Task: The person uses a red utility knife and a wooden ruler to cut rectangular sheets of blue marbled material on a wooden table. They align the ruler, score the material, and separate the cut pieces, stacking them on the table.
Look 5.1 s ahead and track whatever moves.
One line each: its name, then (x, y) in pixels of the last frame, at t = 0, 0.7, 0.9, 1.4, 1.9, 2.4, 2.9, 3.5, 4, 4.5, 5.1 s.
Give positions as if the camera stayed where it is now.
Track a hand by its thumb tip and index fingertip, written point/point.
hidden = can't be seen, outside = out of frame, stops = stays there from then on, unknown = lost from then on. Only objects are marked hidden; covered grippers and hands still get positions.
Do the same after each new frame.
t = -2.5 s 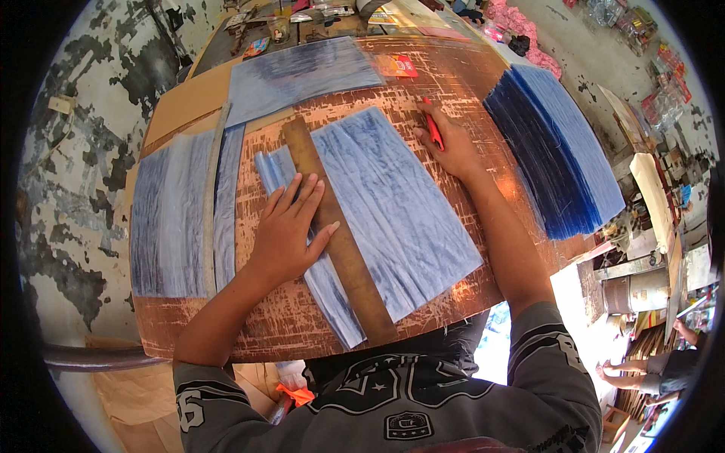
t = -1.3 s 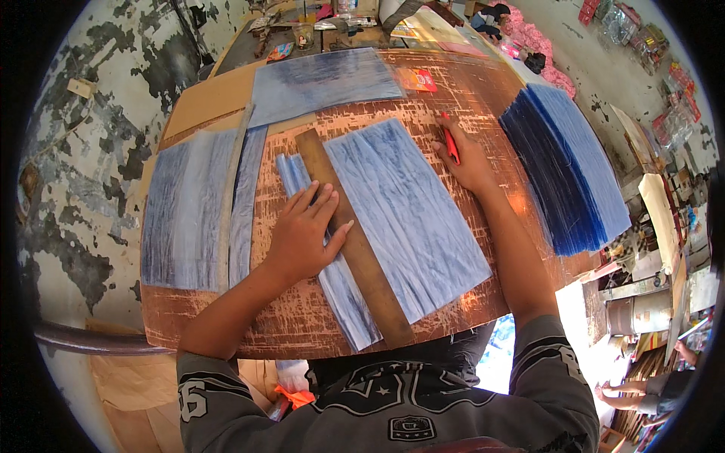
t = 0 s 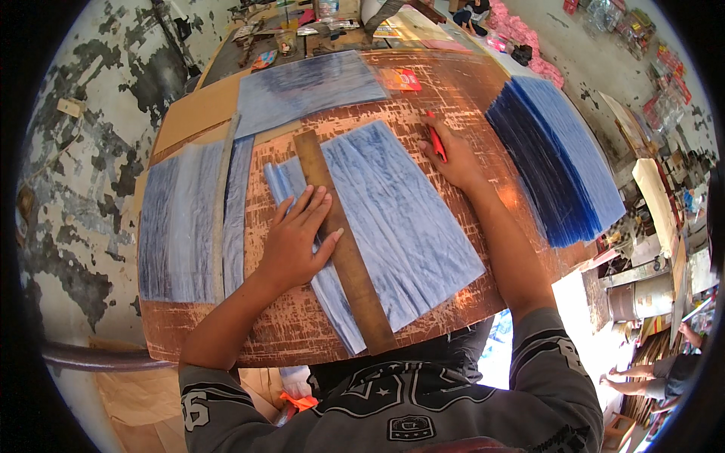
red utility knife: (436, 140) (439, 145) (441, 145) (477, 211) (409, 319) (409, 332) (411, 332) (433, 328) (439, 333) (447, 335) (442, 344)
brown wooden ruler: (342, 241) (342, 241) (342, 241) (342, 241) (343, 243) (345, 245) (345, 248) (352, 248) (358, 248) (361, 250) (359, 254)
right hand: (420, 143)/(427, 120) (423, 143)/(428, 120) (428, 144)/(431, 126) (453, 243)/(452, 216) (384, 352)/(387, 327) (386, 363)/(385, 341) (390, 355)/(383, 341) (412, 348)/(403, 337) (412, 352)/(408, 342) (414, 352)/(417, 327) (405, 358)/(416, 344)

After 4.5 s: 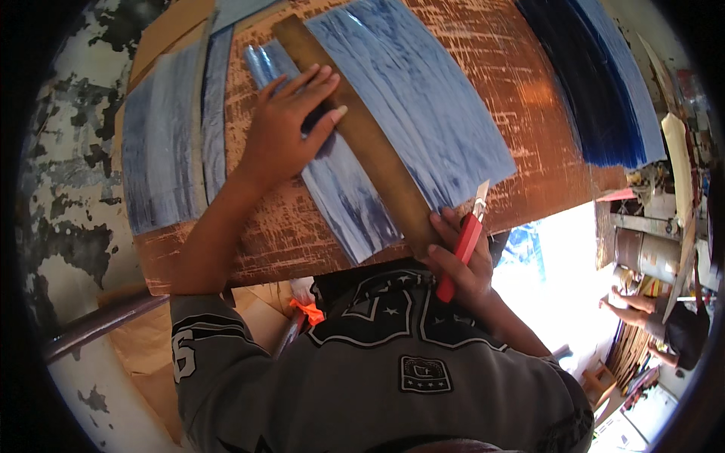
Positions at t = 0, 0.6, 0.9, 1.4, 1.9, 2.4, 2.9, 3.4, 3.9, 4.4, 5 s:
left hand: (338, 113)/(336, 79) (333, 110)/(336, 78) (331, 110)/(334, 79) (334, 110)/(336, 78) (335, 112)/(329, 69) (338, 115)/(320, 71) stops
right hand: (427, 260)/(431, 230) (416, 268)/(430, 252) (414, 270)/(431, 251) (413, 264)/(431, 247) stops

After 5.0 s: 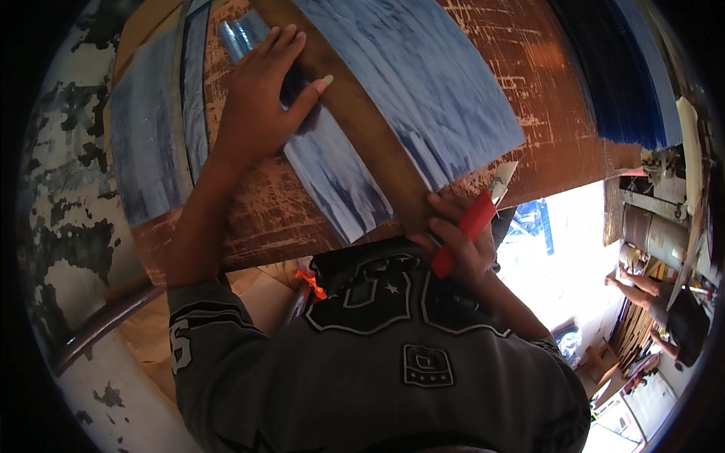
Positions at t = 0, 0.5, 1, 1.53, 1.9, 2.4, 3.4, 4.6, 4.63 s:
red utility knife: (473, 222) (477, 221) (470, 219) (464, 217) (463, 217) (463, 218) (448, 219) (494, 220) (501, 214)
left hand: (323, 82)/(303, 35) (329, 87)/(301, 35) (317, 74)/(297, 31) (318, 44)/(294, 35) (323, 44)/(290, 41) (351, 106)/(284, 49) (329, 110)/(281, 36) (352, 124)/(295, 36) (354, 124)/(295, 37)
right hand: (412, 235)/(435, 220) (418, 234)/(438, 222) (413, 234)/(436, 222) (411, 233)/(433, 221) (411, 233)/(432, 223) (410, 235)/(432, 223) (410, 234)/(419, 214) (467, 223)/(467, 184) (482, 224)/(481, 178)

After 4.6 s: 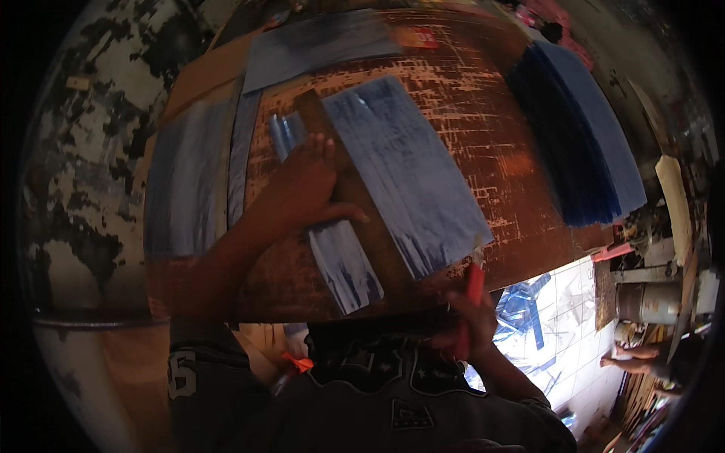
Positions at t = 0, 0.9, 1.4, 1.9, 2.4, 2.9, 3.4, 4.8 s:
red utility knife: (471, 297) (357, 101) (354, 113) (380, 159) (417, 238) (450, 317) (474, 246) (391, 176)
left hand: (360, 222)/(325, 142) (367, 221)/(325, 163) (370, 223)/(326, 163) (368, 220)/(328, 161) (368, 219)/(325, 156) (364, 222)/(327, 140) (364, 222)/(326, 146) (364, 221)/(321, 154)
right hand: (454, 305)/(456, 270) (350, 99)/(342, 90) (348, 116)/(340, 102) (374, 162)/(363, 146) (412, 246)/(398, 218) (445, 321)/(434, 297) (471, 250)/(463, 229) (386, 183)/(371, 162)

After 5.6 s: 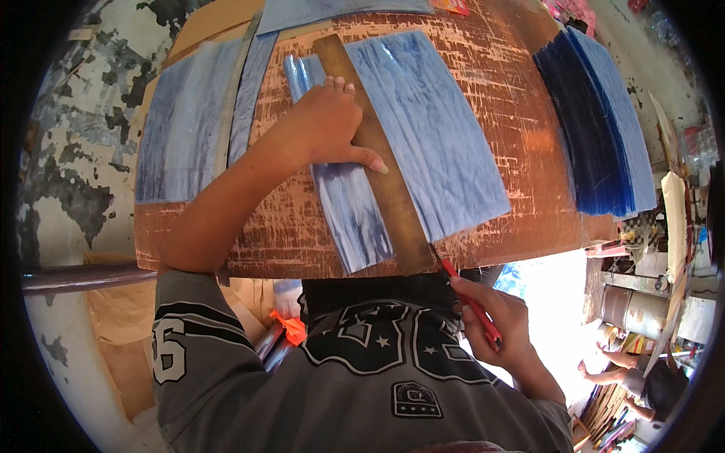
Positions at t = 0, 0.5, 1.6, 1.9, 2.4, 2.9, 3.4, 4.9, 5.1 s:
red utility knife: (468, 298) (556, 224) (341, 229) (258, 313) (369, 308) (283, 319) (483, 194) (516, 177) (538, 171)
left hand: (376, 176)/(343, 87) (374, 169)/(343, 83) (479, 270)/(511, 284) (477, 265)/(508, 285) (472, 266)/(496, 275) (471, 272)/(487, 272) (416, 351)/(442, 324) (330, 199)/(324, 170) (330, 200)/(324, 171)
right hand: (469, 310)/(458, 281) (565, 237)/(552, 207) (362, 281)/(323, 259) (306, 348)/(269, 343) (386, 331)/(368, 338) (326, 345)/(295, 338) (461, 229)/(471, 197) (497, 197)/(511, 166) (518, 189)/(534, 163)

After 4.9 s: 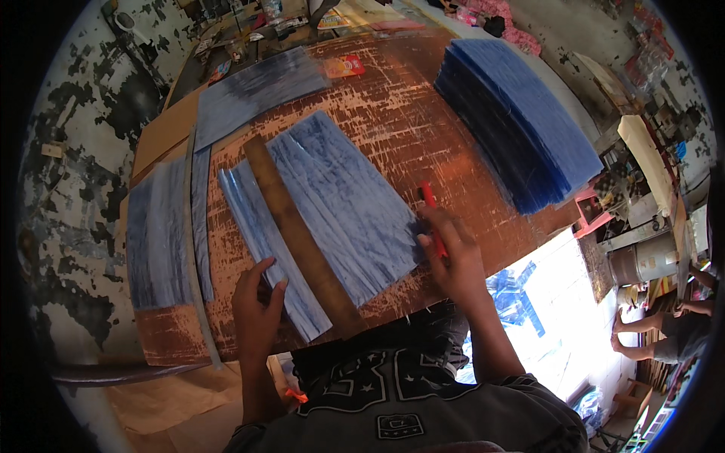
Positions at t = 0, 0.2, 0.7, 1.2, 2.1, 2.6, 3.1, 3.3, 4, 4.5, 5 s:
red utility knife: (432, 215) (457, 198) (475, 188) stops
right hand: (422, 239)/(424, 208) (444, 223)/(451, 192) (456, 214)/(468, 184) (456, 210)/(472, 181) (455, 212)/(475, 192) (454, 211)/(475, 193) (452, 213)/(477, 191) (450, 214)/(472, 195) stops

